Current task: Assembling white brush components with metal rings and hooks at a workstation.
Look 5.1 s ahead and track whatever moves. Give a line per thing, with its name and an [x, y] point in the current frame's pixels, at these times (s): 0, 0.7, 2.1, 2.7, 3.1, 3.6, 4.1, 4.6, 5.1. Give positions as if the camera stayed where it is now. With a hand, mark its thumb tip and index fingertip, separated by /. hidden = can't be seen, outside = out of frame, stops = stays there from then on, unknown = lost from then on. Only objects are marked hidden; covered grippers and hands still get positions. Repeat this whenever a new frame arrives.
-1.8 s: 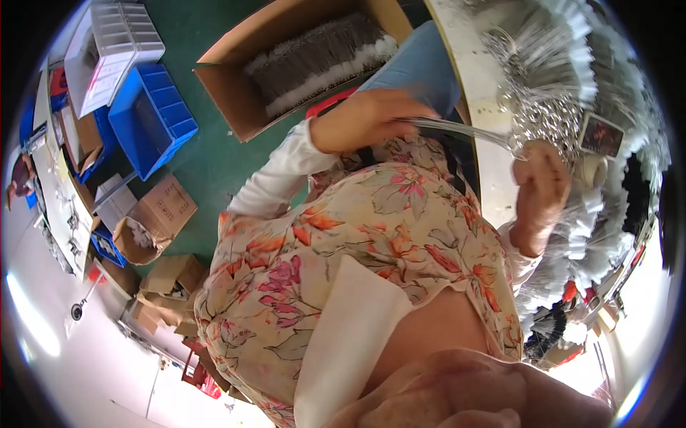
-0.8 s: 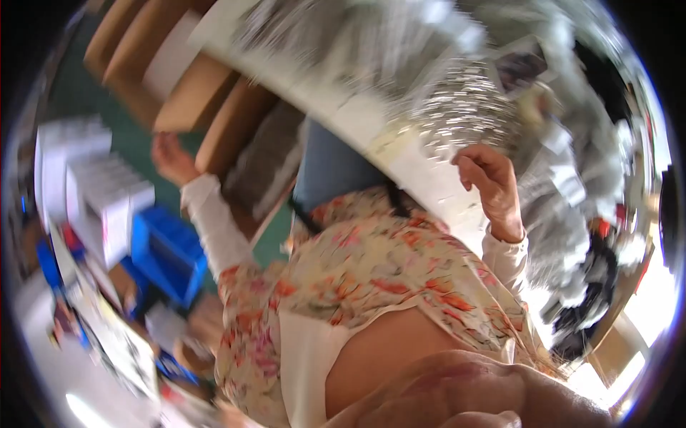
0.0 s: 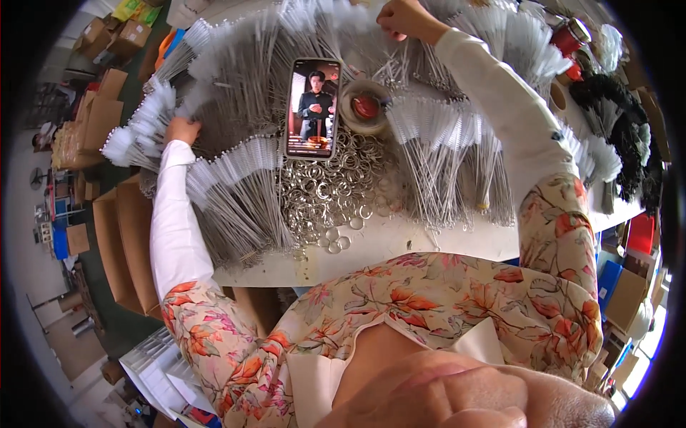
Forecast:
bunch of white wire brushes: hidden [225, 69] [160, 241] [218, 238] [267, 201] [322, 237] [350, 281] [399, 268] [492, 243]
left hand: [203, 121]/[197, 127] [235, 80]/[230, 82] [169, 264]/[175, 245] [220, 252]/[237, 242] [312, 219]/[306, 198] [342, 234]/[325, 220] [357, 256]/[355, 251] [381, 315]/[360, 231] [371, 236]/[369, 224]
right hand: [387, 28]/[389, 29] outside [425, 4]/[425, 1] outside [323, 174]/[305, 148] [324, 268]/[305, 236] [366, 210]/[344, 219] [364, 277]/[362, 270] [435, 252]/[437, 250]

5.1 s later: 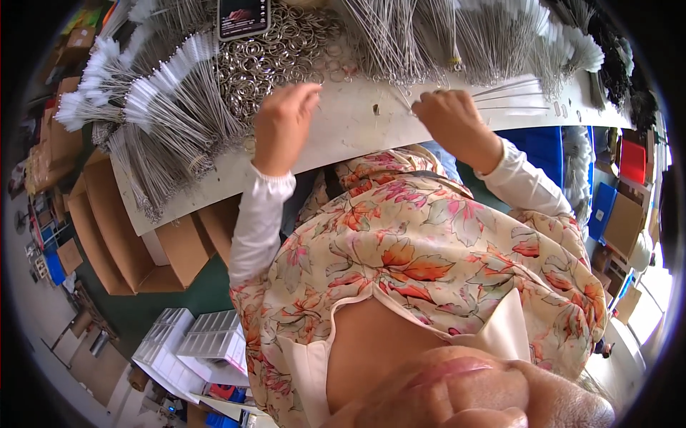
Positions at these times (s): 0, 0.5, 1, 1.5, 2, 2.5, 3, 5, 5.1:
bunch of white wire brushes: [477, 100] [442, 120] [348, 105] [370, 113] [342, 105] [328, 106] [324, 118] [355, 126] [355, 126]
metal binder ring: hidden hidden [300, 103] [304, 116] [282, 109] [285, 101] [286, 110] [300, 148] [300, 148]
left hand: [328, 105]/[323, 91] [312, 91]/[305, 87] [291, 89]/[293, 87] [287, 108]/[289, 92] [283, 118]/[269, 87] [276, 112]/[267, 86] [258, 114]/[263, 95] [180, 101]/[175, 107] [180, 100]/[175, 107]
right hand: [411, 118]/[413, 117] [396, 114]/[395, 114] [314, 102]/[309, 104] [316, 131]/[314, 125] [310, 107]/[302, 106] [293, 97]/[291, 105] [297, 121]/[299, 121] [503, 22]/[506, 26] [507, 22]/[510, 27]

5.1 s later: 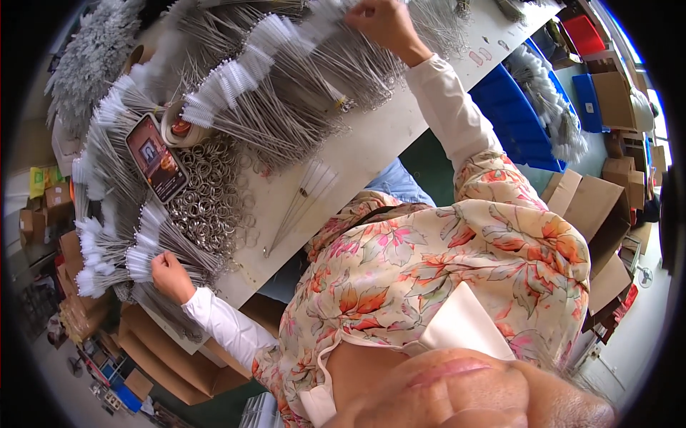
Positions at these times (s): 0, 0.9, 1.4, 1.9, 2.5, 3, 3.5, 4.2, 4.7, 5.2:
bunch of white wire brushes: [300, 207] [300, 207] [300, 207] [300, 207] [300, 207] [300, 207] [288, 222] [268, 238] [263, 243] [263, 243]
metal binder ring: [266, 253] [266, 253] [266, 253] [266, 253] hidden hidden [261, 254] [225, 266] [212, 258] [210, 258]
bunch of white wire brushes: [152, 251] [139, 272] [160, 285] [204, 302] [258, 218] [346, 171] [318, 201] [278, 229] [264, 240] [264, 240]
left hand: [166, 250]/[165, 255] [146, 279]/[147, 265] [169, 288]/[175, 268] [187, 276]/[176, 276] [281, 288]/[194, 209] [274, 243]/[252, 236] [263, 247]/[257, 250] [228, 265]/[222, 257] [218, 255]/[202, 242] [217, 255]/[201, 242]
right hand: [369, 15]/[376, 16] [454, 3]/[457, 0] outside [202, 232]/[192, 228] [244, 249]/[238, 245] [316, 203]/[327, 198] [291, 236]/[288, 235] [261, 259]/[264, 256] [245, 255]/[252, 257] [245, 254]/[252, 257]

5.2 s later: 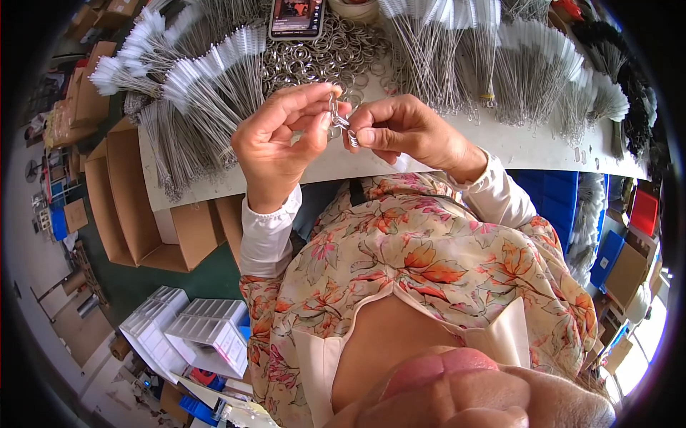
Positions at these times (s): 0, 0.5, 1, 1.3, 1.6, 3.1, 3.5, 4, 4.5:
bunch of white wire brushes: [388, 139] [387, 139] [386, 139] [387, 139] [387, 140] [368, 116] [373, 124] [374, 121] [374, 130]
left hand: [326, 114]/[327, 88] [318, 115]/[326, 87] [325, 116]/[328, 92] [320, 118]/[327, 89] [319, 117]/[328, 88] [317, 108]/[319, 79] [309, 98]/[320, 97] [300, 91]/[316, 89] [314, 96]/[321, 91]
right hand: [360, 136]/[353, 146] [358, 138]/[353, 149] [357, 140]/[354, 151] [357, 141]/[355, 152] [358, 139]/[354, 152] [343, 113]/[340, 104] [340, 111]/[336, 109] stops

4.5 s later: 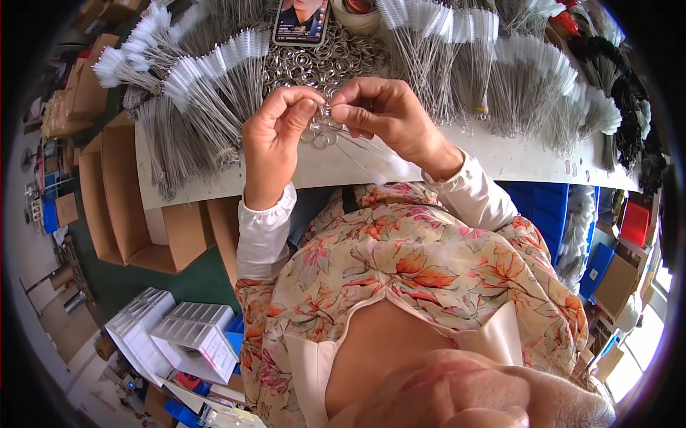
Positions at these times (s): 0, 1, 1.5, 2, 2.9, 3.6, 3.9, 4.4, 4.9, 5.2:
bunch of white wire brushes: [367, 148] [260, 291] [299, 263] [303, 275] hidden hidden hidden hidden hidden hidden
metal binder ring: [325, 108] [231, 291] hidden hidden hidden hidden hidden hidden hidden hidden
bunch of white wire brushes: [370, 137] [260, 291] [299, 263] [303, 275] hidden hidden hidden hidden hidden hidden
bunch of white wire brushes: hidden hidden hidden hidden hidden hidden [145, 62] [117, 37] outside outside
left hand: [314, 101]/[321, 96] [241, 286]/[236, 283] [295, 254]/[288, 257] [305, 268]/[307, 273] [310, 234]/[317, 238] [146, 48]/[149, 43] [165, 60]/[160, 69] [119, 34]/[122, 33] [222, 8]/[221, 10] [220, 3]/[218, 7]
right hand: [337, 115]/[333, 113] [313, 176]/[314, 178] [336, 129]/[339, 132] [334, 129]/[336, 133] [357, 124]/[356, 123] [368, 74]/[362, 67] outside outside unknown

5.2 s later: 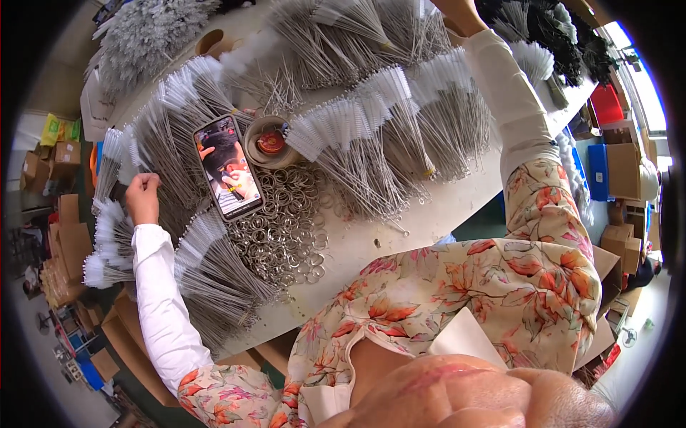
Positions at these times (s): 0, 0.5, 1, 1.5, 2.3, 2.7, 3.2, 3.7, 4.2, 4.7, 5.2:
bunch of white wire brushes: [139, 174] [95, 197] [154, 305] [199, 328] [296, 304] [342, 255] [395, 306] [415, 230] [351, 279] [363, 267] [353, 286]
metal binder ring: hidden hidden hidden hidden hidden hidden hidden [317, 259] [307, 284] [315, 295] [301, 312]
left hand: [153, 176]/[153, 178] [103, 201]/[107, 186] [168, 315]/[178, 294] [204, 332]/[215, 319] [292, 279]/[284, 279] [303, 318]/[221, 308] [360, 315]/[352, 315] [323, 263]/[316, 261] [294, 279]/[293, 274] [302, 297]/[301, 286] [305, 317]/[293, 304]
right hand: outside [422, 16]/[428, 15] [297, 0]/outside outside [287, 250]/[277, 250] [320, 270]/[315, 267] [360, 315]/[367, 316] [379, 251]/[376, 250] [325, 291]/[322, 289] [338, 298]/[328, 301] [327, 318]/[319, 317]

